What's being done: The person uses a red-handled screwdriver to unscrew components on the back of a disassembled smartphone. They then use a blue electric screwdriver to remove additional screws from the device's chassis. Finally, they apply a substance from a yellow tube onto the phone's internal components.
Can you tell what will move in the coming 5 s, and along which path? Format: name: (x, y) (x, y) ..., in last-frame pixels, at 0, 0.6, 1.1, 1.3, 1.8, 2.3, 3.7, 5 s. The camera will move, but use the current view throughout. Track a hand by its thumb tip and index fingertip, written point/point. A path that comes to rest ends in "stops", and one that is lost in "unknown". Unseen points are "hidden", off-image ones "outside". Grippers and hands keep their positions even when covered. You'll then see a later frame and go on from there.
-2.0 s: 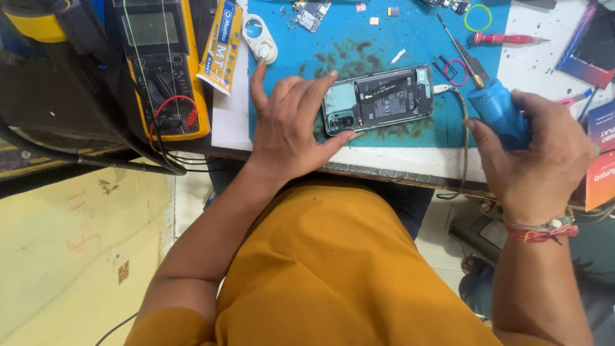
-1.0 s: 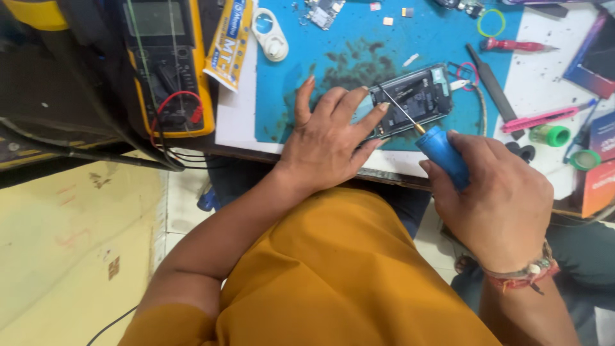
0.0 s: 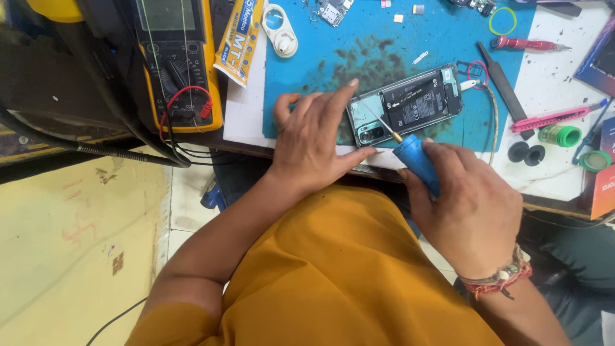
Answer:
opened smartphone with exposed battery: (405, 105) (401, 101) (404, 101) (405, 100) (408, 100) (410, 97) (411, 98) (410, 89)
blue electric screwdriver: (420, 165) (407, 171) (404, 173) (403, 174) (409, 178) (404, 184) (408, 207) (417, 202)
left hand: (375, 156)/(350, 82) (368, 152)/(341, 116) (368, 151)/(347, 116) (368, 150)/(348, 117) (367, 147)/(352, 117) (366, 146)/(352, 116) (369, 148)/(354, 85) (374, 148)/(356, 102)
right hand: (407, 171)/(424, 147) (394, 179)/(414, 149) (390, 180)/(411, 154) (390, 183)/(410, 156) (394, 184)/(417, 159) (392, 190)/(413, 165) (397, 214)/(418, 190) (401, 206)/(421, 186)

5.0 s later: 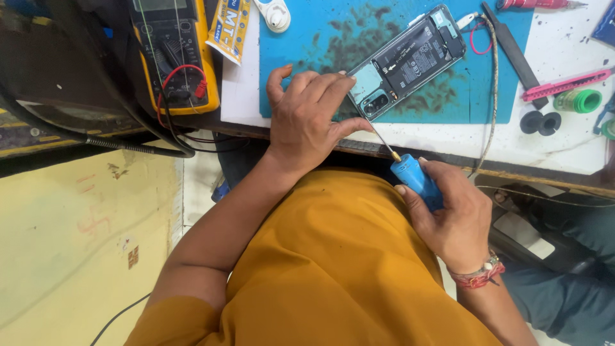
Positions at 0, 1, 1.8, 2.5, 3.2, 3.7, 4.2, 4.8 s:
opened smartphone with exposed battery: (405, 63) (407, 65) (406, 63) (407, 64) (406, 65) (407, 71) (405, 69) (393, 70)
blue electric screwdriver: (418, 183) (420, 190) (417, 190) (416, 190) (414, 190) (413, 192) (481, 157) (472, 156)
left hand: (371, 129)/(350, 81) (371, 132)/(350, 81) (371, 131)/(349, 80) (370, 130)/(348, 80) (370, 131)/(348, 80) (375, 146)/(348, 73) (381, 129)/(360, 69) (377, 122)/(378, 75)
right hand: (402, 188)/(422, 165) (407, 193)/(431, 175) (402, 193)/(426, 176) (401, 192)/(425, 176) (400, 193)/(422, 176) (403, 197)/(423, 177) (466, 154)/(494, 148) (455, 157)/(485, 148)

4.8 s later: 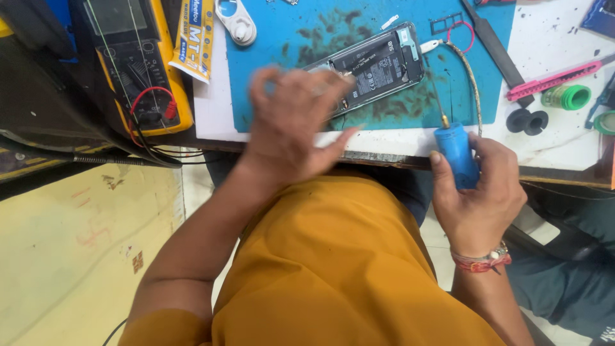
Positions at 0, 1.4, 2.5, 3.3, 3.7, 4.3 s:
left hand: (353, 128)/(347, 80) (391, 113)/(416, 64) (390, 112)/(415, 62) stops
right hand: (440, 158)/(471, 146) (438, 149)/(468, 137) (435, 146)/(462, 132) (432, 148)/(459, 136) (435, 156)/(463, 145) (438, 165)/(463, 152)

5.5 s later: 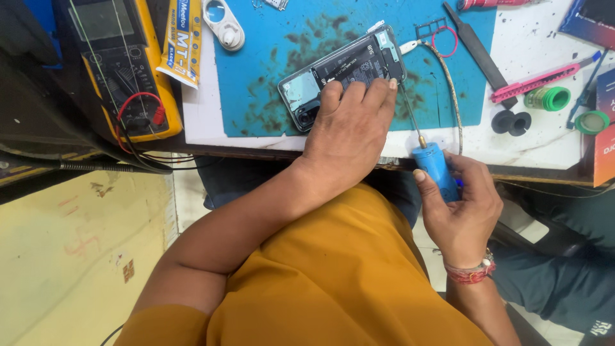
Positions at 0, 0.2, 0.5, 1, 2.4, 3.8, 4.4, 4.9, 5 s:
blue electric screwdriver: (436, 172) (437, 171) (438, 169) (433, 169) (432, 172) (432, 173) (438, 176) (434, 177) (426, 180)
left hand: (372, 119)/(390, 77) (371, 120)/(390, 76) (370, 120)/(390, 77) (370, 119)/(389, 76) (370, 120)/(389, 76) (371, 117)/(389, 75) (370, 121)/(393, 82) (323, 132)/(288, 60) (322, 131)/(287, 60)

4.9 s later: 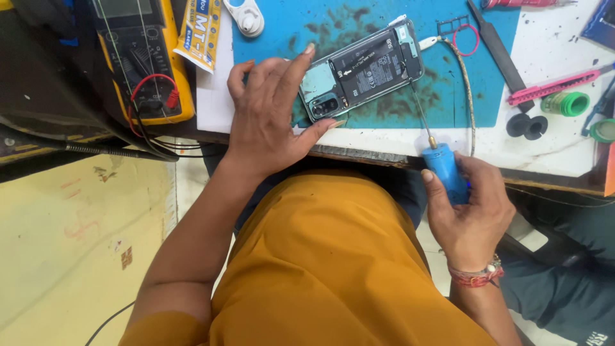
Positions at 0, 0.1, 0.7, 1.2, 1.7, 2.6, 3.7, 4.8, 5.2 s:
opened smartphone with exposed battery: (359, 71) (359, 69) (356, 69) (356, 68) (369, 76) (360, 69) (351, 65) stops
blue electric screwdriver: (447, 174) (438, 177) (402, 184) (395, 188) (480, 178) hidden (583, 90) stops
yellow glue tube: (199, 32) (199, 32) (199, 32) (199, 32) (199, 32) (199, 32) (331, 112) (356, 19) (349, 15)
left hand: (336, 125)/(308, 49) (335, 124)/(307, 49) (337, 129)/(303, 49) (336, 130)/(304, 50) (327, 115)/(324, 35) (330, 111)/(317, 35) (312, 107)/(319, 95) (329, 116)/(310, 82) (324, 110)/(310, 81)
right hand: (427, 170)/(455, 161) (421, 174)/(447, 162) (390, 185)/(413, 170) (381, 189)/(402, 172) (456, 175)/(493, 166) (563, 64)/(596, 44) (319, 162)/(340, 85) (344, 16)/(352, 6) (338, 8)/outside

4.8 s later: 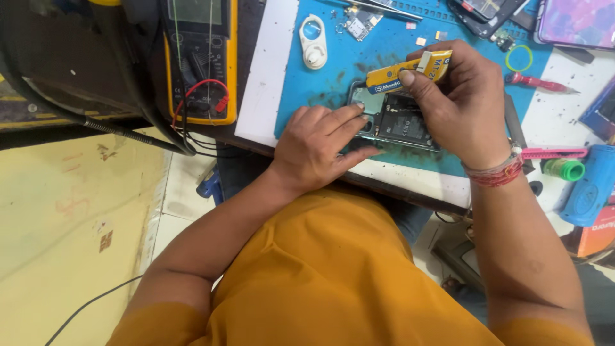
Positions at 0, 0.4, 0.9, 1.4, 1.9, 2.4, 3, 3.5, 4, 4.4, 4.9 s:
yellow glue tube: (407, 73) (404, 69) (408, 68) (435, 75) (488, 92) (507, 115) (478, 147) (462, 176) (407, 126) (379, 99) (357, 140)
left hand: (372, 153)/(362, 121) (369, 147)/(362, 119) (369, 145)/(361, 119) (370, 146)/(363, 120) (371, 146)/(363, 120) (369, 146)/(361, 119) (370, 147)/(361, 119) (370, 146)/(359, 119) (363, 149)/(344, 92) (356, 143)/(336, 84) (347, 142)/(338, 84)
right hand: (409, 75)/(417, 68) (406, 68)/(413, 62) (412, 65)/(420, 60) (438, 70)/(445, 68) (493, 89)/(501, 87) (513, 114)/(520, 115) (485, 151)/(493, 155) (471, 180)/(475, 184) (414, 135)/(423, 131) (382, 117)/(381, 108) (367, 161)/(352, 145)

